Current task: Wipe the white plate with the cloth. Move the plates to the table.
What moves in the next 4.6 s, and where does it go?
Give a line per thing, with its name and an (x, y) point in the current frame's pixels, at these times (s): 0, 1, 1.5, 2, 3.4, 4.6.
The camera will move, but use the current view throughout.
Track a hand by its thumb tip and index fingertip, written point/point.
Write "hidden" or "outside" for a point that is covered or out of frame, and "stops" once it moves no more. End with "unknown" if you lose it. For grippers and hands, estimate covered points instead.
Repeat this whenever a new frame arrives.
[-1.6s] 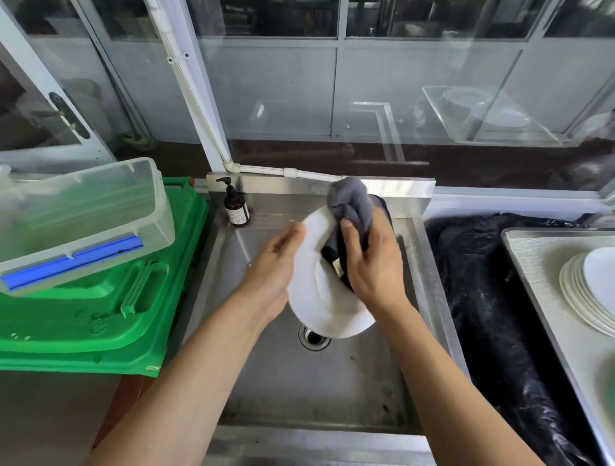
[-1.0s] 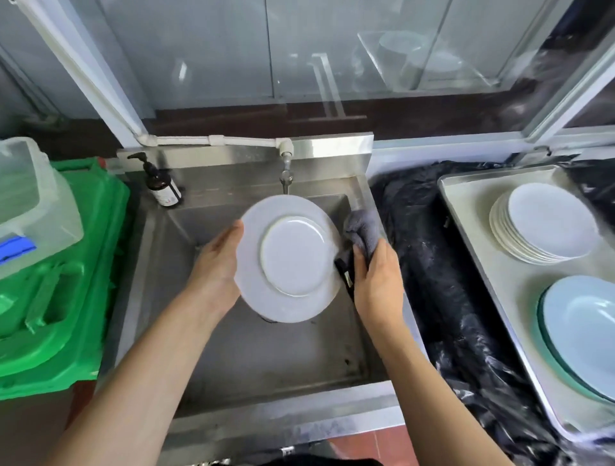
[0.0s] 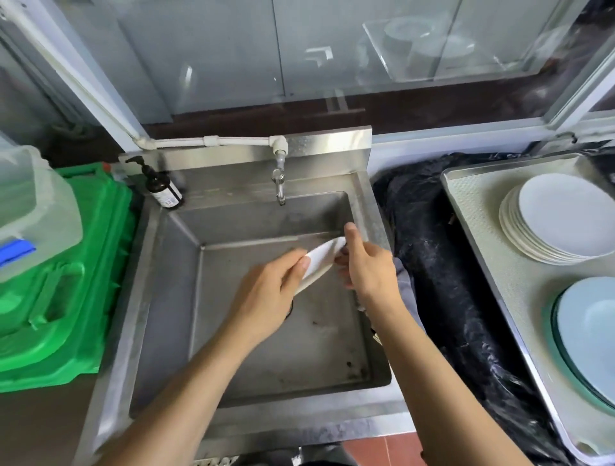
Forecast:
white plate: (317, 263) (294, 283) (383, 266) (514, 249) (573, 215) (574, 213)
left hand: (305, 258)/(306, 266) (240, 272)/(240, 254) (336, 248)/(340, 226) (471, 228)/(469, 209) (544, 210)/(532, 199) (605, 323)/(611, 311)
right hand: (347, 225)/(338, 259) (349, 288)/(348, 278) (452, 273)/(451, 264) (589, 254)/(588, 243) outside outside

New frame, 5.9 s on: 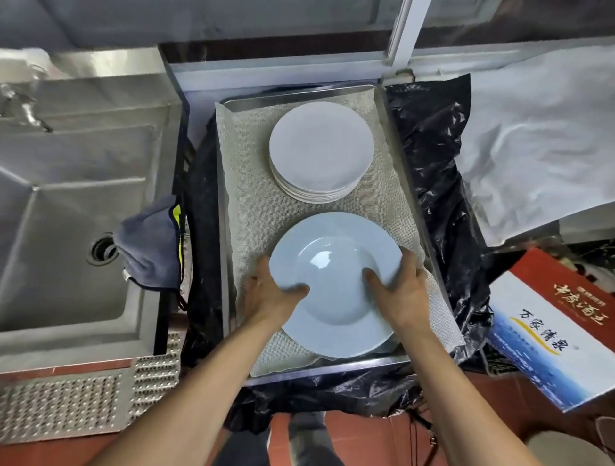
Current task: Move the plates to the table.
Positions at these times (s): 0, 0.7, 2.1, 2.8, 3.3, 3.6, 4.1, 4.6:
stack of light blue plates: (335, 283) (263, 296) hidden hidden hidden hidden hidden hidden
left hand: (307, 286)/(277, 256) (216, 308)/(167, 256) unknown
right hand: (367, 272)/(396, 254) (307, 267)/(328, 215) unknown

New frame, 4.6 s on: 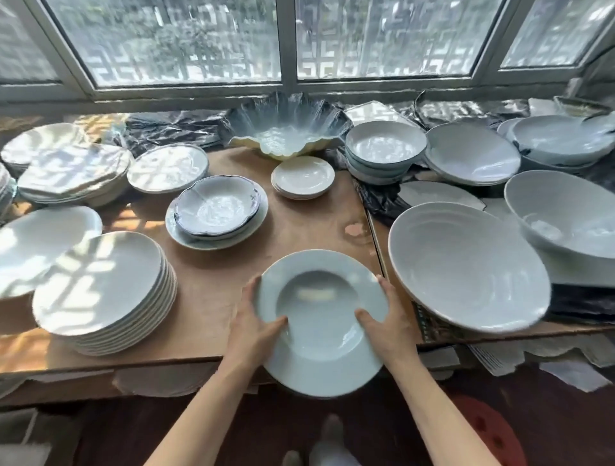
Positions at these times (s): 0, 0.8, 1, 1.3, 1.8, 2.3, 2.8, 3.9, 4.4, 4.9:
stack of light blue plates: (321, 321) (324, 237) (328, 231) (330, 228) (327, 223) (324, 220) (324, 220) hidden hidden hidden
left hand: (285, 316)/(262, 270) (300, 237)/(284, 211) (305, 230)/(289, 205) (307, 228)/(291, 205) (306, 224)/(293, 206) (326, 212)/(332, 205) (466, 275)/(484, 271) unknown
right hand: (357, 307)/(376, 273) (348, 232)/(363, 215) (352, 228)/(367, 213) (353, 226)/(369, 209) (352, 219)/(363, 204) (370, 219)/(375, 201) (516, 316)/(534, 292) unknown

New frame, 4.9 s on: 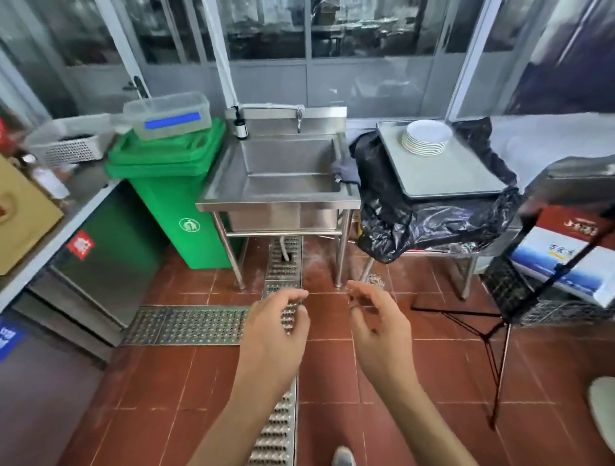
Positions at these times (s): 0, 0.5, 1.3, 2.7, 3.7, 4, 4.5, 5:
white plate: (429, 132) (429, 132) (429, 132) (426, 143) (411, 121) (384, 115) (325, 134) (263, 180)
stack of white plates: (427, 137) (427, 137) (427, 137) (427, 140) (412, 118) (385, 112) (327, 131) (265, 178)
left hand: (303, 308)/(311, 294) (340, 188)/(345, 180) (378, 121)/(384, 115) (422, 133)/(405, 136) (402, 113)/(387, 114) (376, 107)/(362, 102) (315, 128)/(295, 129) (258, 176)/(231, 190)
right hand: (353, 307)/(349, 286) (372, 193)/(369, 179) (403, 127)/(402, 119) (435, 134)/(442, 140) (419, 110)/(424, 109) (391, 105)/(395, 103) (327, 119)/(332, 117) (263, 157)/(263, 152)

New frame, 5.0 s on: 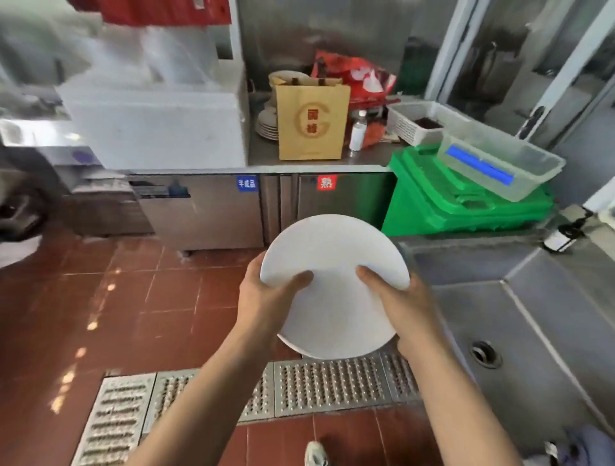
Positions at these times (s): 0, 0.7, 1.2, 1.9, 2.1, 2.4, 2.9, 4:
white plate: (334, 285) (43, 299) outside hidden hidden hidden hidden hidden
stack of white plates: (334, 287) (51, 301) outside hidden hidden hidden hidden hidden
left hand: (309, 273)/(278, 249) (17, 320)/outside outside unknown
right hand: (358, 269)/(377, 267) (79, 276)/(100, 259) outside outside unknown

